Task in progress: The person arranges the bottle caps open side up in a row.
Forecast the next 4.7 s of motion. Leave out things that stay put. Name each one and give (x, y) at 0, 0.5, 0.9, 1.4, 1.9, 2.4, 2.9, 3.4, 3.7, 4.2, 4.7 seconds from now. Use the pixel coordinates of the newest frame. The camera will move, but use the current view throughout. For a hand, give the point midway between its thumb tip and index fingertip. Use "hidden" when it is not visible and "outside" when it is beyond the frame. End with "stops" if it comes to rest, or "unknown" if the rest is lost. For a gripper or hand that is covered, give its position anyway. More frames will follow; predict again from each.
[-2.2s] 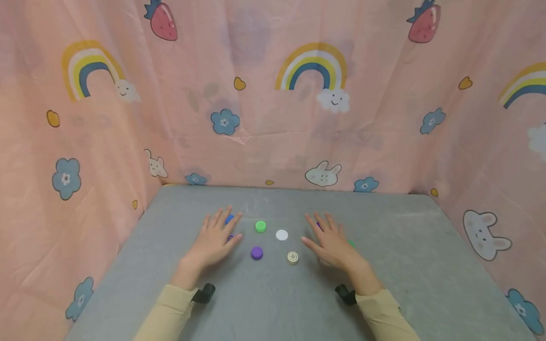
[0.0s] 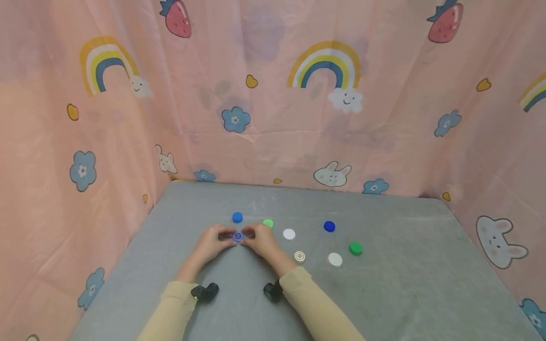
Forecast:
translucent blue-violet bottle cap: (238, 237) (238, 237) (237, 237) (237, 235) (239, 238) (240, 244) (239, 248) (236, 250) (236, 253) (233, 256) (231, 256)
left hand: (245, 236) (246, 236) (246, 237) (245, 235) (247, 238) (247, 242) (245, 245) (243, 248) (242, 250) (241, 253) (238, 255)
right hand: (250, 235) (248, 237) (248, 237) (248, 234) (249, 237) (250, 242) (248, 246) (247, 247) (248, 249) (245, 253) (242, 255)

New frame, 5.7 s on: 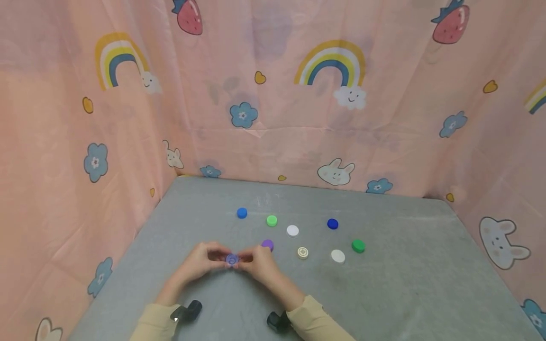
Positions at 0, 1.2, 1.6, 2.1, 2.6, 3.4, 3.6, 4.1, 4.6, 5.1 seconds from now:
light blue bottle cap: (242, 213) (242, 213) (242, 213) (242, 213) (242, 213) (241, 214) (240, 214) (239, 213) (241, 218) (243, 226)
left hand: (238, 258) (235, 262) (234, 259) (240, 233) (245, 215) (248, 214) (248, 215) (247, 214) (249, 218) (250, 226)
right hand: (244, 260) (240, 263) (240, 258) (248, 227) (253, 215) (255, 217) (255, 217) (253, 216) (254, 220) (255, 227)

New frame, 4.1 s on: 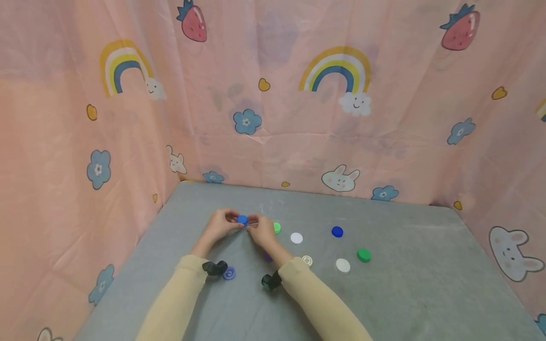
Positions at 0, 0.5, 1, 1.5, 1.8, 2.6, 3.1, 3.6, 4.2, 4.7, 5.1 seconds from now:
light blue bottle cap: (242, 220) (244, 225) (246, 233) (247, 242) (249, 249) (254, 257) (256, 257) (257, 258) (256, 261) (253, 261) (251, 259)
left hand: (250, 220) (252, 224) (253, 233) (255, 242) (256, 249) (262, 257) (263, 256) (264, 255) (263, 259) stops
right hand: (256, 222) (257, 226) (258, 234) (259, 242) (261, 249) (264, 257) (265, 256) (267, 257) (266, 258) stops

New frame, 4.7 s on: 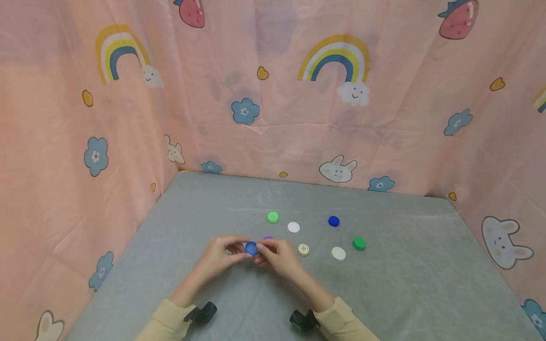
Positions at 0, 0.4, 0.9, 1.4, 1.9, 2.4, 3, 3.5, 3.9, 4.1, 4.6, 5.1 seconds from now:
light blue bottle cap: (251, 249) (249, 248) (248, 248) (249, 253) (247, 257) (247, 261) stops
left hand: (259, 248) (257, 248) (257, 248) (256, 253) (255, 256) (255, 259) (258, 255) (268, 243) (274, 241) stops
right hand: (264, 247) (260, 248) (259, 250) (260, 254) (258, 258) (259, 261) (264, 256) (277, 244) stops

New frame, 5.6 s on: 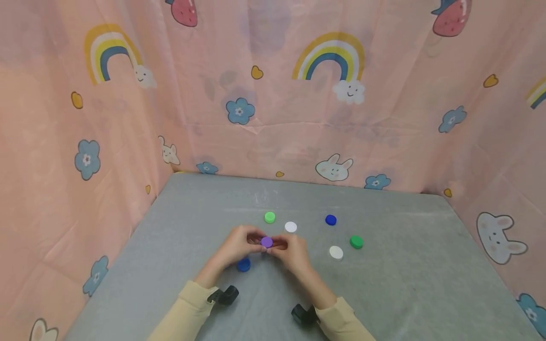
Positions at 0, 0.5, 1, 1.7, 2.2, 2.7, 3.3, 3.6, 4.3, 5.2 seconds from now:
purple bottle cap: (267, 242) (267, 249) (267, 254) stops
left hand: (275, 243) (274, 248) (275, 254) stops
right hand: (276, 244) (277, 250) (277, 255) (276, 254) (278, 249) (278, 248) (278, 249) (277, 249) (276, 253) (276, 255)

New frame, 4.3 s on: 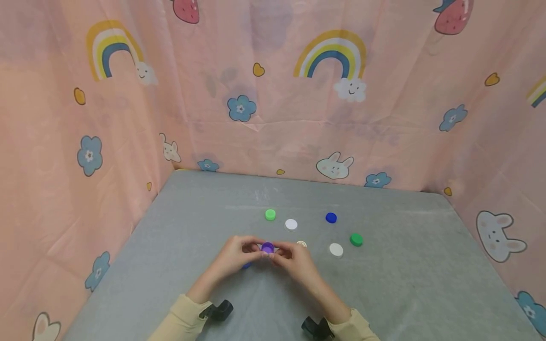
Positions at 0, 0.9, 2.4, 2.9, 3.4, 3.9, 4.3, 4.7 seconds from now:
purple bottle cap: (268, 248) (266, 251) (264, 262) stops
left hand: (276, 249) (274, 250) (271, 259) (271, 260) (271, 254) (271, 231) (272, 216) (272, 213)
right hand: (277, 250) (276, 252) (275, 262) (276, 262) (278, 255) (286, 228) (291, 211) (287, 209)

